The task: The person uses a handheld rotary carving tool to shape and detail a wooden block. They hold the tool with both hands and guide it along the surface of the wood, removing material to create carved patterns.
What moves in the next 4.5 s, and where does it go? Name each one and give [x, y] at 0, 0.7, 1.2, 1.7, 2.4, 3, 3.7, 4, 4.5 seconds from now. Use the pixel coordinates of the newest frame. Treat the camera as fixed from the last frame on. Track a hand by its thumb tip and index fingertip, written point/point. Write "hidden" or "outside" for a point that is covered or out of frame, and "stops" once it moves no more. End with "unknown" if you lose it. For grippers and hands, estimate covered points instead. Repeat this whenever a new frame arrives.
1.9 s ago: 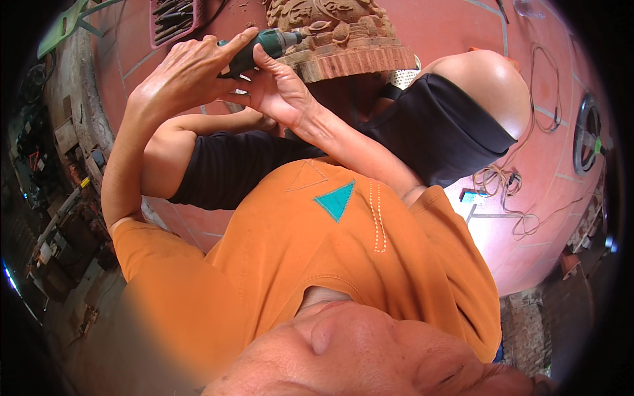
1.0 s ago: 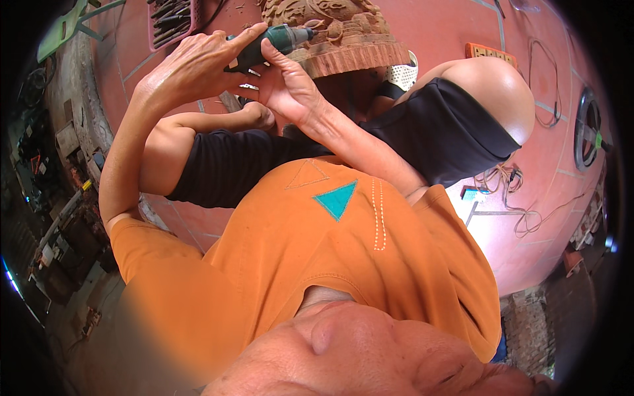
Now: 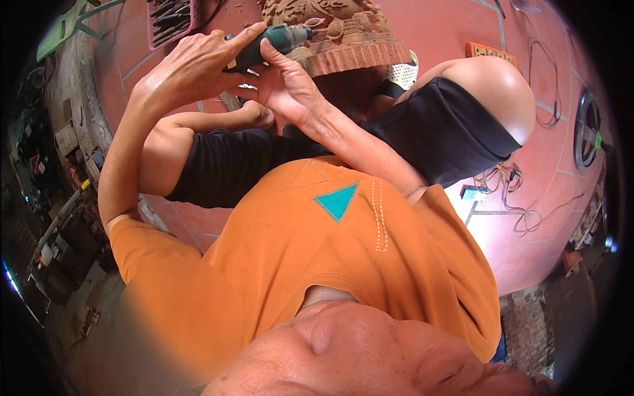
green rotary carving tool: [269, 43] [266, 49] [263, 48] [266, 47] [266, 47] [259, 49] [263, 49] [263, 51] [259, 52]
left hand: [243, 78]/[271, 22] [238, 84]/[269, 29] [230, 83]/[260, 29] [232, 78]/[265, 26] [232, 79]/[265, 26] [227, 82]/[257, 29] [226, 77]/[262, 27] [230, 81]/[261, 30] [229, 83]/[257, 32]
right hand: [268, 42]/[246, 43] [267, 47]/[244, 48] [263, 46]/[238, 48] [266, 43]/[240, 46] [267, 43]/[241, 48] [260, 47]/[233, 52] stops

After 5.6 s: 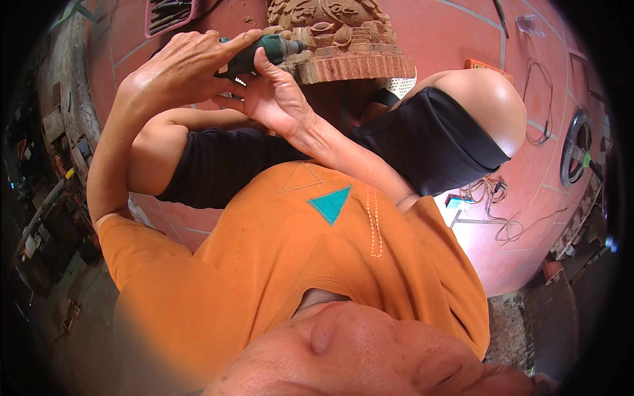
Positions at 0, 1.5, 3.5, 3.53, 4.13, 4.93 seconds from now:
green rotary carving tool: [262, 51] [261, 49] [274, 47] [274, 48] [275, 43] [275, 38]
left hand: [228, 89]/[261, 31] [236, 92]/[265, 27] [239, 79]/[279, 25] [239, 80]/[281, 26] [239, 83]/[275, 22] [244, 69]/[280, 18]
right hand: [266, 48]/[236, 48] [267, 46]/[236, 48] [278, 43]/[248, 43] unknown

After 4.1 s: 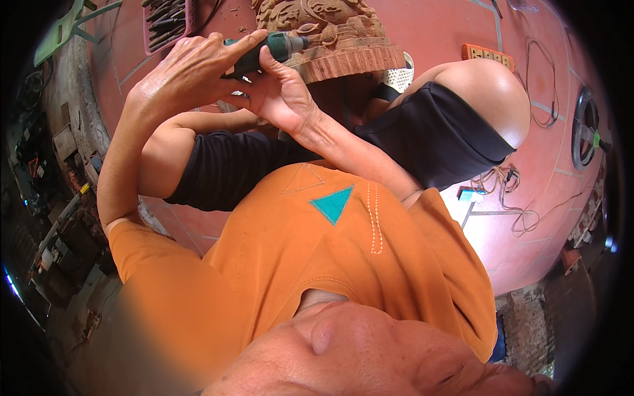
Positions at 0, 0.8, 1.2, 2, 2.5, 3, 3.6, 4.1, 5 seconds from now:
green rotary carving tool: [266, 49] [265, 45] [265, 46] [271, 49] [277, 45] [279, 41] [281, 37] [279, 32] [277, 42]
left hand: [236, 91]/[263, 30] [240, 77]/[267, 25] [239, 78]/[268, 26] [242, 88]/[271, 29] [250, 79]/[281, 26] [251, 76]/[283, 22] [251, 71]/[283, 17] [251, 67]/[280, 12] [243, 75]/[278, 23]
right hand: [269, 46]/[241, 48] [268, 41]/[241, 43] [268, 42]/[243, 44] [273, 45]/[244, 47] [278, 43]/[250, 44] [281, 39]/[253, 39] [283, 34]/[255, 35] [281, 30]/[255, 31] [279, 37]/[250, 39]

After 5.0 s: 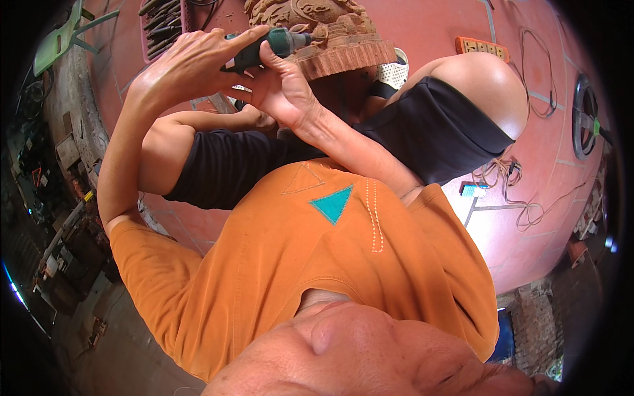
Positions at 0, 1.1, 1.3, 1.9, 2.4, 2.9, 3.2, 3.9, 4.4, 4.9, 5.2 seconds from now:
left hand: [237, 80]/[268, 28] [229, 84]/[256, 33] [226, 83]/[255, 33] [231, 79]/[257, 34] [227, 78]/[254, 31] stops
right hand: [269, 41]/[242, 45] [256, 51]/[234, 51] [254, 52]/[234, 51] [252, 51]/[234, 52] [252, 49]/[234, 49] [251, 49]/[235, 51] [249, 50]/[235, 52] stops

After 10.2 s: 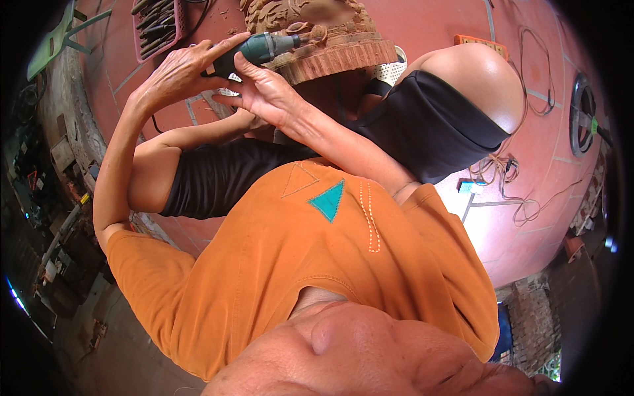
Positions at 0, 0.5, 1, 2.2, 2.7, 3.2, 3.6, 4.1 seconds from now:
green rotary carving tool: [249, 51] [249, 51] [248, 49] [230, 54] [234, 61] [242, 56] stops
left hand: [223, 82]/[248, 33] [215, 79]/[246, 32] [215, 85]/[243, 31] [221, 105]/[218, 42] [227, 111]/[224, 47] [232, 104]/[232, 42] stops
right hand: [241, 54]/[225, 57] [242, 53]/[224, 55] [237, 54]/[220, 57] [220, 65]/[214, 65] [227, 69]/[219, 68] [234, 61]/[220, 67] [232, 66]/[219, 73] [232, 64]/[218, 73]

